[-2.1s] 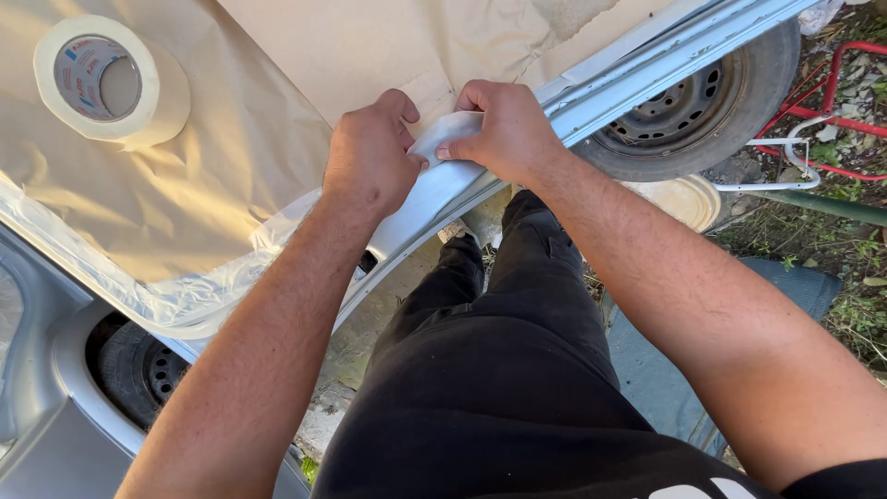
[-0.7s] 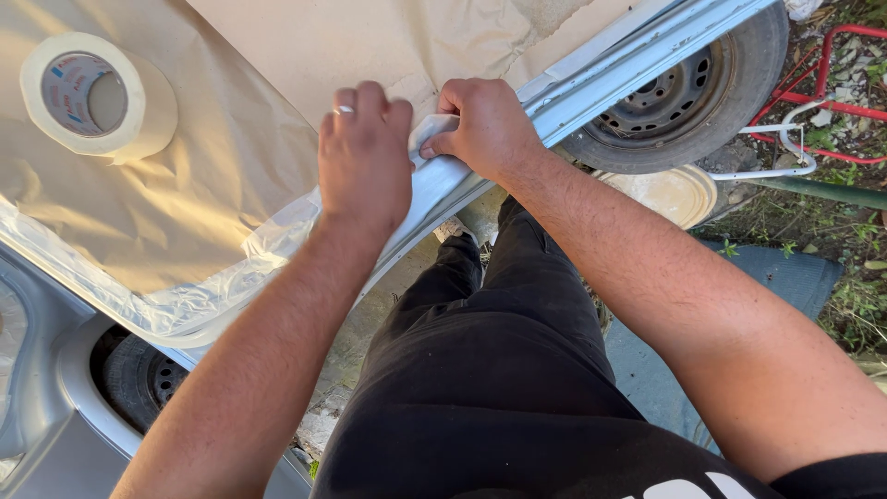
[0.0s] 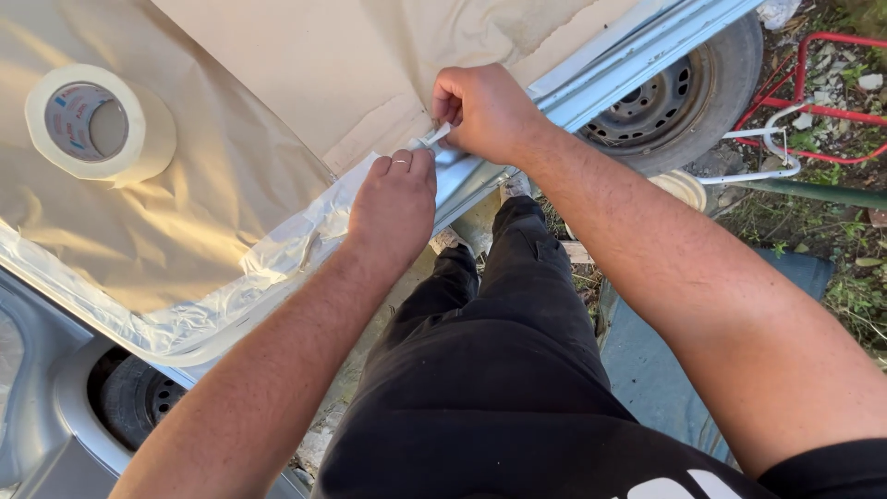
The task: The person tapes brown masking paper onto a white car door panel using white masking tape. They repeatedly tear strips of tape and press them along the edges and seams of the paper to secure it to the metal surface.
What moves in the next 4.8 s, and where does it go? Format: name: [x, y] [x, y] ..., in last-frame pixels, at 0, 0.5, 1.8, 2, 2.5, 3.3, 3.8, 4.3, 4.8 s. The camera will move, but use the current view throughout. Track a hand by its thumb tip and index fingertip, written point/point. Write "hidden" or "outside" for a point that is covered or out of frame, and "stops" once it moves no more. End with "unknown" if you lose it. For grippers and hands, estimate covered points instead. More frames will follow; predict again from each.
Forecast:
strip of white masking tape: [431, 139] [443, 154] [441, 155] [441, 157] [442, 159] [403, 176] [391, 175] stops
left hand: [414, 198]/[414, 169] [401, 191]/[418, 158] [409, 217]/[423, 166] [409, 217]/[425, 168] [414, 222]/[425, 169] [461, 253]/[409, 188] [473, 251]/[405, 194] [333, 229]/[325, 214] [128, 228]/[78, 223]
right hand: [450, 147]/[446, 122] [437, 224]/[461, 162] [462, 130]/[479, 127] [479, 155]/[469, 144] [471, 148]/[470, 147] [448, 259]/[411, 175] [461, 246]/[413, 173] [448, 247]/[417, 187] [380, 270]/[355, 204]

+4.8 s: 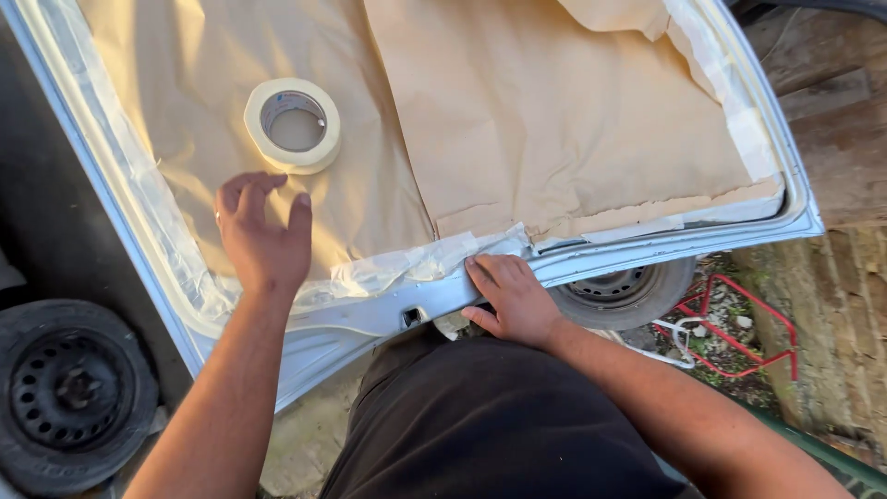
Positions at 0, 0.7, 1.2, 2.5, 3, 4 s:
roll of masking tape: [292, 125] [307, 122] [462, 298] [292, 243] [294, 223] [294, 223]
strip of white masking tape: hidden hidden hidden [57, 450] [417, 266] [481, 189]
left hand: [307, 203]/[285, 185] [337, 168]/[301, 144] [428, 300]/[416, 282] [103, 444]/[28, 439] [423, 268]/[412, 219] [451, 220]/[439, 198]
right hand: [463, 312]/[463, 261] [504, 285]/[498, 278] [444, 350]/[468, 312] [289, 279]/[246, 298] [456, 292]/[455, 272] [481, 199]/[488, 184]

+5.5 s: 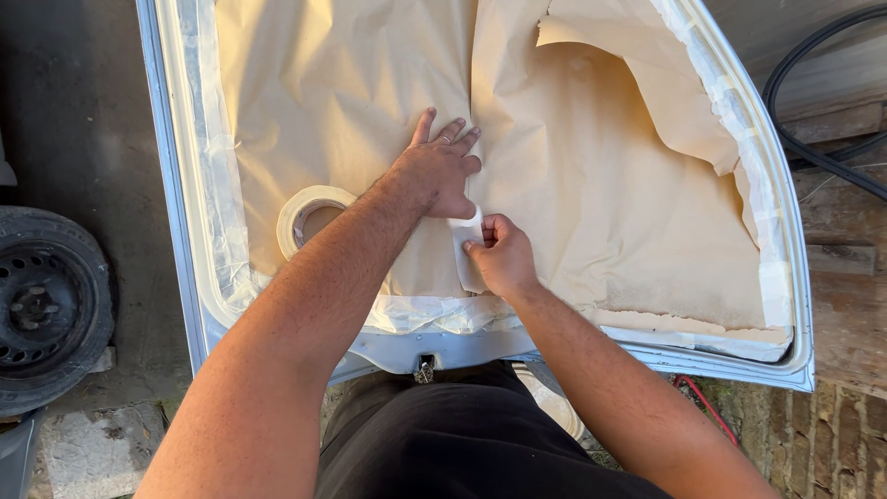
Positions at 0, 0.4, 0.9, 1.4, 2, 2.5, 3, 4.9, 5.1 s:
roll of masking tape: [317, 223] [317, 223] [317, 223] [317, 223] [317, 223] [317, 223] [387, 394] [268, 227] [254, 247]
left hand: [459, 208]/[473, 168] [459, 221]/[471, 164] [451, 211]/[468, 161] [458, 193]/[470, 161] [417, 171]/[421, 154] [324, 297]/[292, 258] [333, 432]/[350, 392] unknown
right hand: [468, 247]/[475, 233] [460, 252]/[472, 235] [462, 281]/[459, 267] [467, 326]/[458, 275] [434, 255]/[454, 192] [454, 333]/[458, 291] [407, 440]/[416, 370] [254, 284]/[221, 247] [202, 360]/[202, 306]

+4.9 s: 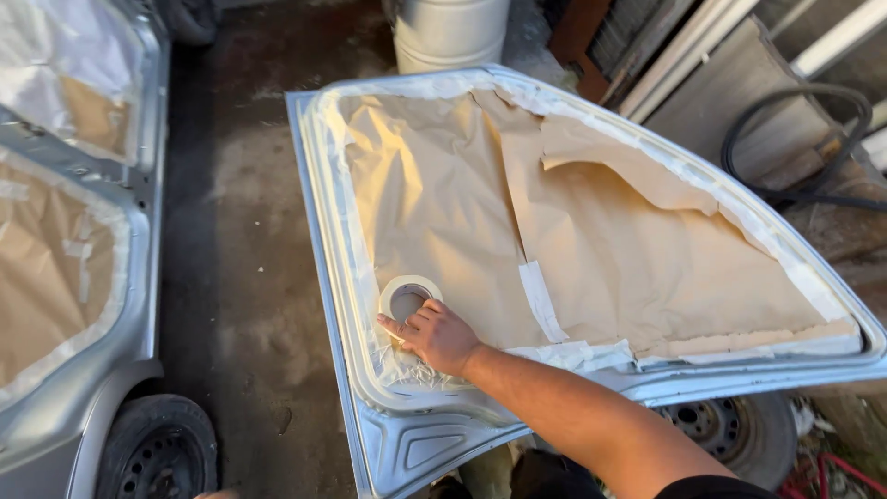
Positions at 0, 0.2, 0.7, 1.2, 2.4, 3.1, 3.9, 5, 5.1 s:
strip of white masking tape: hidden [384, 417] [559, 293] [578, 202] [488, 142] [494, 131] [476, 121] stops
right hand: [402, 350]/[383, 322] [410, 360]/[393, 343] [558, 307]/[560, 312] [579, 211]/[580, 221] [491, 136]/[498, 139] [494, 149]/[498, 155] [495, 179]/[493, 169] [478, 388]/[471, 364] [472, 401]/[460, 354]

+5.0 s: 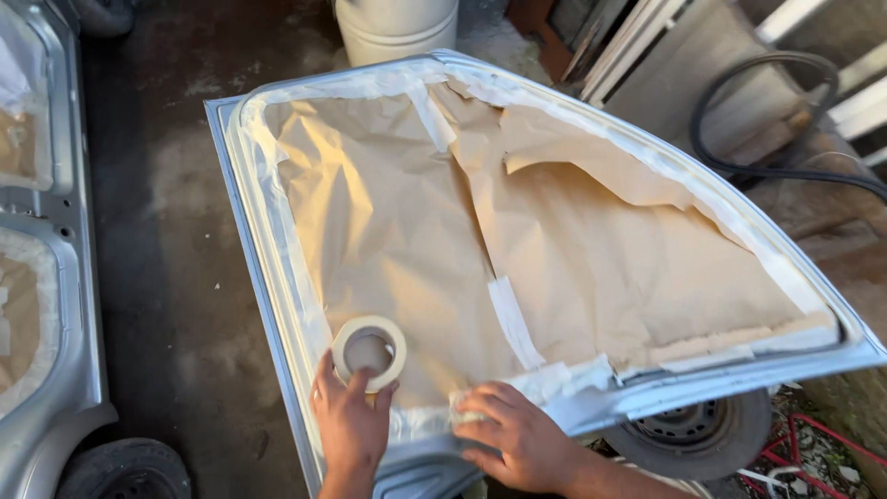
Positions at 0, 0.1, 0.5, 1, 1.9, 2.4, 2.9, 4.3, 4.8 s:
roll of masking tape: [369, 353] [391, 359] outside [606, 486] [385, 363] stops
strip of white masking tape: hidden hidden hidden outside [411, 497] [572, 301] [564, 255] [491, 182] [490, 189]
left hand: [396, 388]/[378, 373] [404, 414]/[393, 393] outside/[468, 474] outside [418, 463]/[398, 423] [522, 261]/[489, 224] [499, 216]/[489, 191] [479, 207]/[480, 179] [481, 208]/[476, 178]
right hand: [469, 449]/[459, 423] [464, 472]/[445, 421] outside outside/[571, 468] [431, 399]/[407, 382] [578, 296]/[579, 292] [573, 251]/[579, 248] [494, 209]/[507, 189] [497, 256]/[496, 237]

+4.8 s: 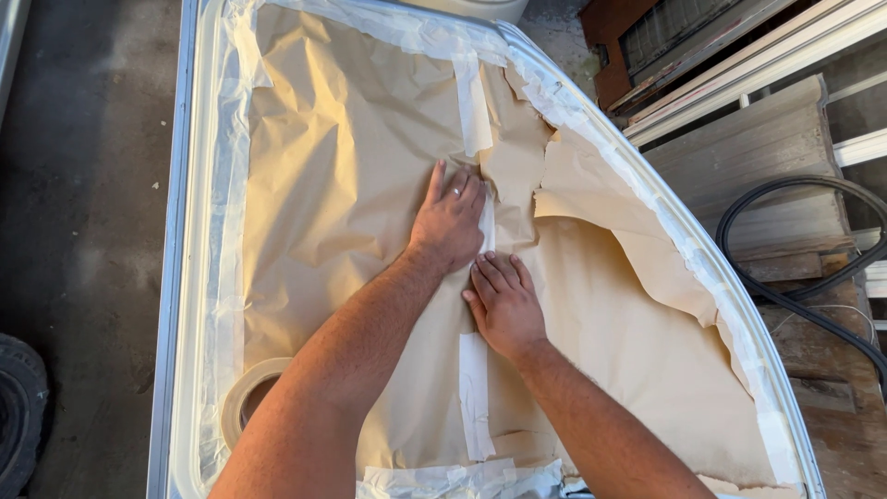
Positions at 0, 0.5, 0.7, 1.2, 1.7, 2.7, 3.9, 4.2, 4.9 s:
roll of masking tape: [256, 396] [256, 396] [256, 396] [256, 396] [256, 396] outside outside outside outside
strip of white masking tape: [486, 222] [494, 239] stops
left hand: [470, 226]/[478, 188] [476, 172]/[469, 150] [485, 194]/[487, 173] [461, 249]/[463, 211] [299, 460]/[274, 405] outside outside outside outside
right hand: [463, 293]/[471, 269] [452, 313]/[470, 279] [452, 310]/[472, 278] [477, 442]/[485, 401] unknown

